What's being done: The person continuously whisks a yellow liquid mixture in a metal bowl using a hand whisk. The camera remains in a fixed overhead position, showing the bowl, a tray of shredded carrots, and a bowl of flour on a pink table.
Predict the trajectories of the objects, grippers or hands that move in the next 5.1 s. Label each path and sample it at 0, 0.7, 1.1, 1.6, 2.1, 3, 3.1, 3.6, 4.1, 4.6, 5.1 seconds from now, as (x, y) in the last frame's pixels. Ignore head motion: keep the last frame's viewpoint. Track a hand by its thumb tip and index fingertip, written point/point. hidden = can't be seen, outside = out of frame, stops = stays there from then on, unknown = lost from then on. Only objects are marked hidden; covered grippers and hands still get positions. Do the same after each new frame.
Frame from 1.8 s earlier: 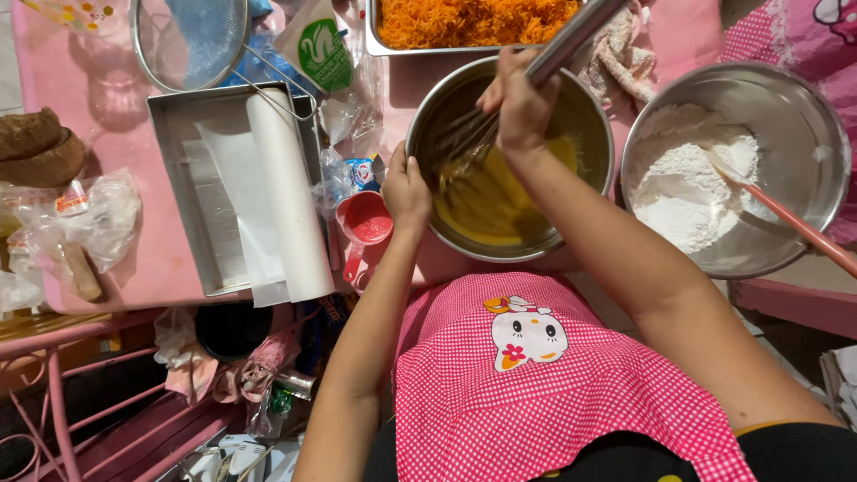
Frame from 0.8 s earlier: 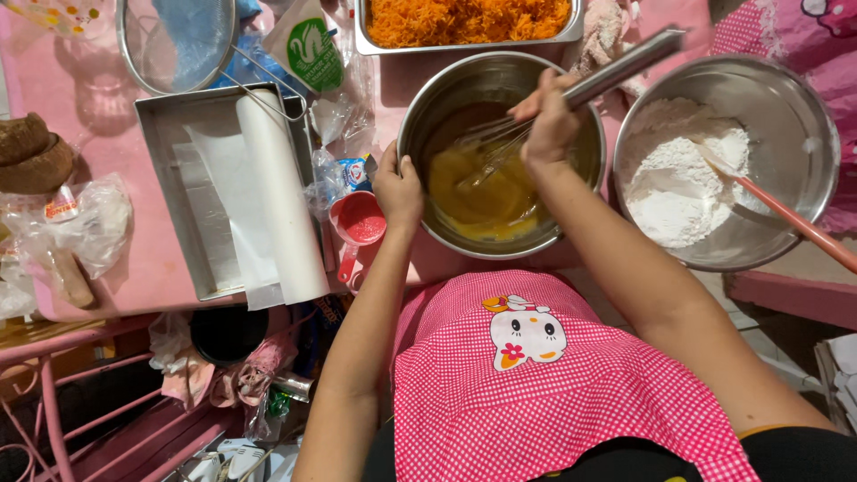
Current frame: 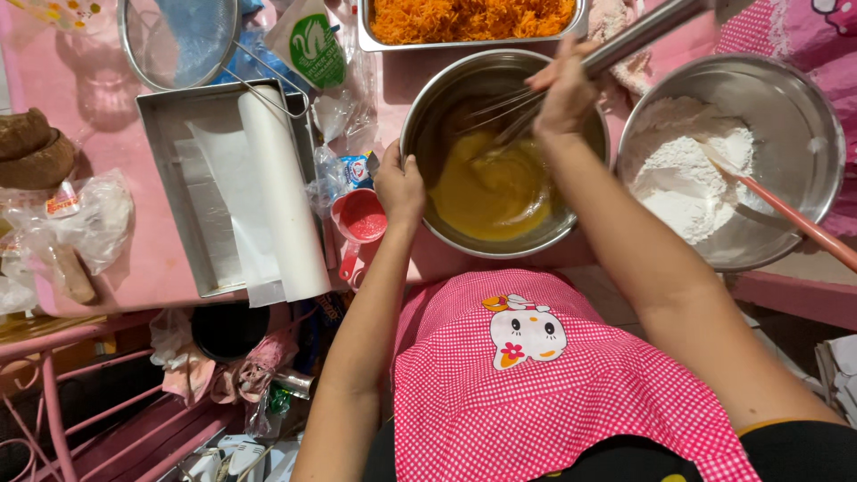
large metal balloon whisk: (573, 74) (637, 86) (576, 137) (693, 122) (708, 121) (620, 123) (599, 134) (665, 128) (679, 128) (651, 107) (548, 149)
right hand: (573, 39)/(564, 59) (619, 55)/(617, 79) (558, 113)/(562, 129) (705, 79)/(700, 105) (731, 75)/(722, 107) (608, 89)/(603, 111) (580, 105)/(580, 123) (665, 89)/(660, 117) (694, 85)/(681, 117) (649, 69)/(646, 88) (524, 120)/(526, 146)

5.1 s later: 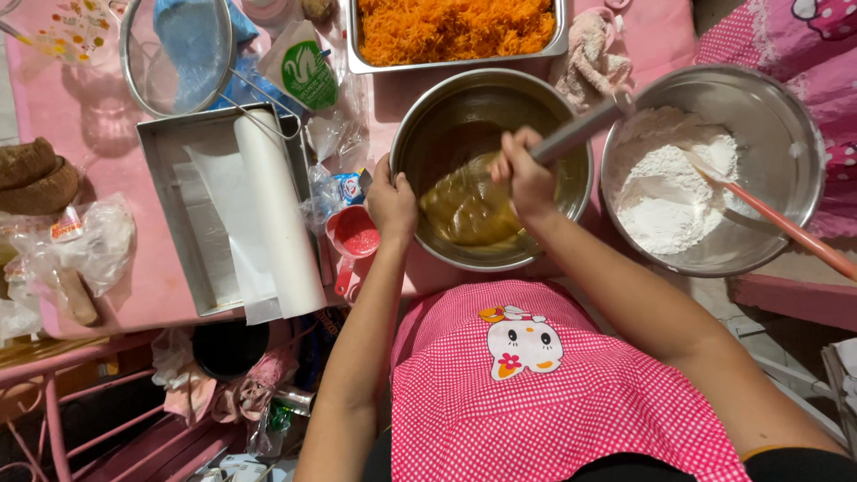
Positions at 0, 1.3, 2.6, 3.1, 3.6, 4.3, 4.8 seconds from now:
large metal balloon whisk: (532, 161) (612, 114) (539, 115) (598, 149) (544, 145) (563, 112) (591, 150)
right hand: (507, 134)/(510, 159) (593, 92)/(600, 114) (522, 86)/(519, 109) (557, 143)/(575, 162) (528, 119)/(527, 141) (556, 85)/(548, 107) (560, 128)/(566, 148)

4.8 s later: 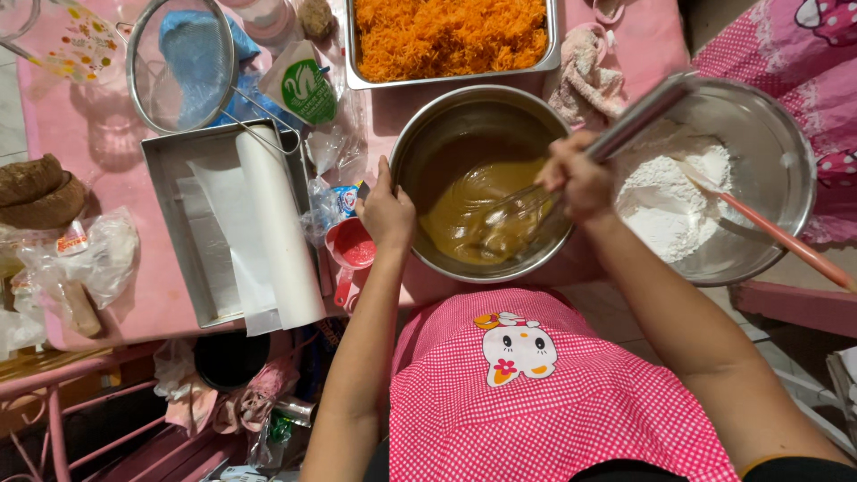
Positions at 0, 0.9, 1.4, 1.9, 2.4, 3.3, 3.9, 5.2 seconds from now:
large metal balloon whisk: (584, 163) (674, 139) (658, 132) (519, 162) (600, 107) (595, 108) (561, 159) (652, 131)
right hand: (553, 142)/(560, 161) (670, 98)/(671, 121) (636, 103)/(638, 124) (492, 140)/(498, 162) (589, 80)/(592, 102) (573, 79)/(578, 105) (540, 147)/(549, 163) (651, 90)/(655, 115)

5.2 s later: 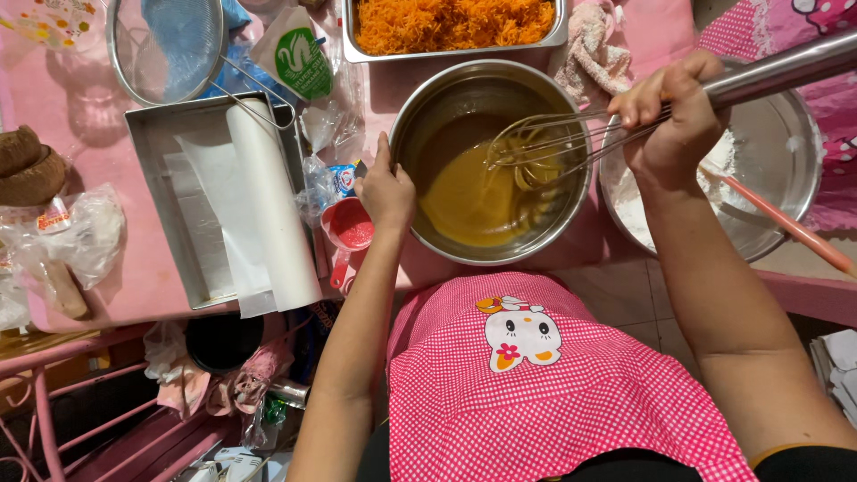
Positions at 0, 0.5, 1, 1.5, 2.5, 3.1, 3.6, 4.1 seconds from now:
large metal balloon whisk: (669, 107) (666, 108) (604, 97) (576, 137) (615, 93) (563, 150) (684, 95) (550, 121)
right hand: (671, 63)/(673, 90) (666, 64)/(669, 86) (607, 66)/(596, 83) (548, 128)/(557, 142) (594, 66)/(593, 89) (532, 136)/(539, 160) (688, 55)/(669, 87) (540, 87)/(525, 113)

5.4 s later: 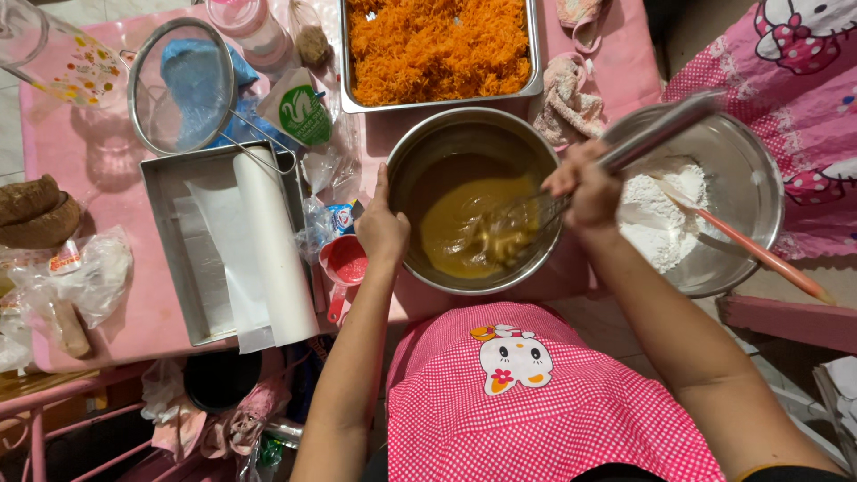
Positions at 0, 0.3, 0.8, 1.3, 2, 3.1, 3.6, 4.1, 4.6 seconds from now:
large metal balloon whisk: (595, 174) (647, 154) (542, 155) (575, 168) (547, 180) (532, 149) (570, 180) (524, 179) (631, 158)
right hand: (574, 148)/(578, 167) (647, 116)/(642, 142) (542, 129)/(535, 146) (556, 151)/(562, 171) (522, 163)/(528, 179) (537, 120)/(527, 135) (547, 166)/(556, 186) (513, 156)/(512, 176) (631, 120)/(631, 142)

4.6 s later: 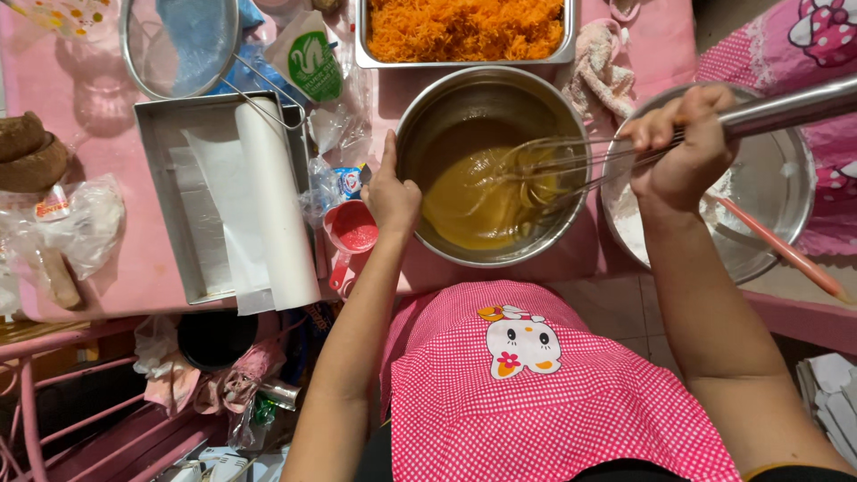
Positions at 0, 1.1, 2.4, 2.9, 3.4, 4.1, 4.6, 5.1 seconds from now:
large metal balloon whisk: (683, 135) (560, 159) (548, 139) (598, 105) (607, 141) (540, 120) (619, 98) (570, 161)
right hand: (690, 92)/(686, 117) (541, 139)/(545, 154) (533, 114)/(529, 135) (607, 72)/(596, 92) (586, 118)/(590, 137) (531, 88)/(524, 115) (610, 65)/(607, 85) (545, 140)/(548, 157)

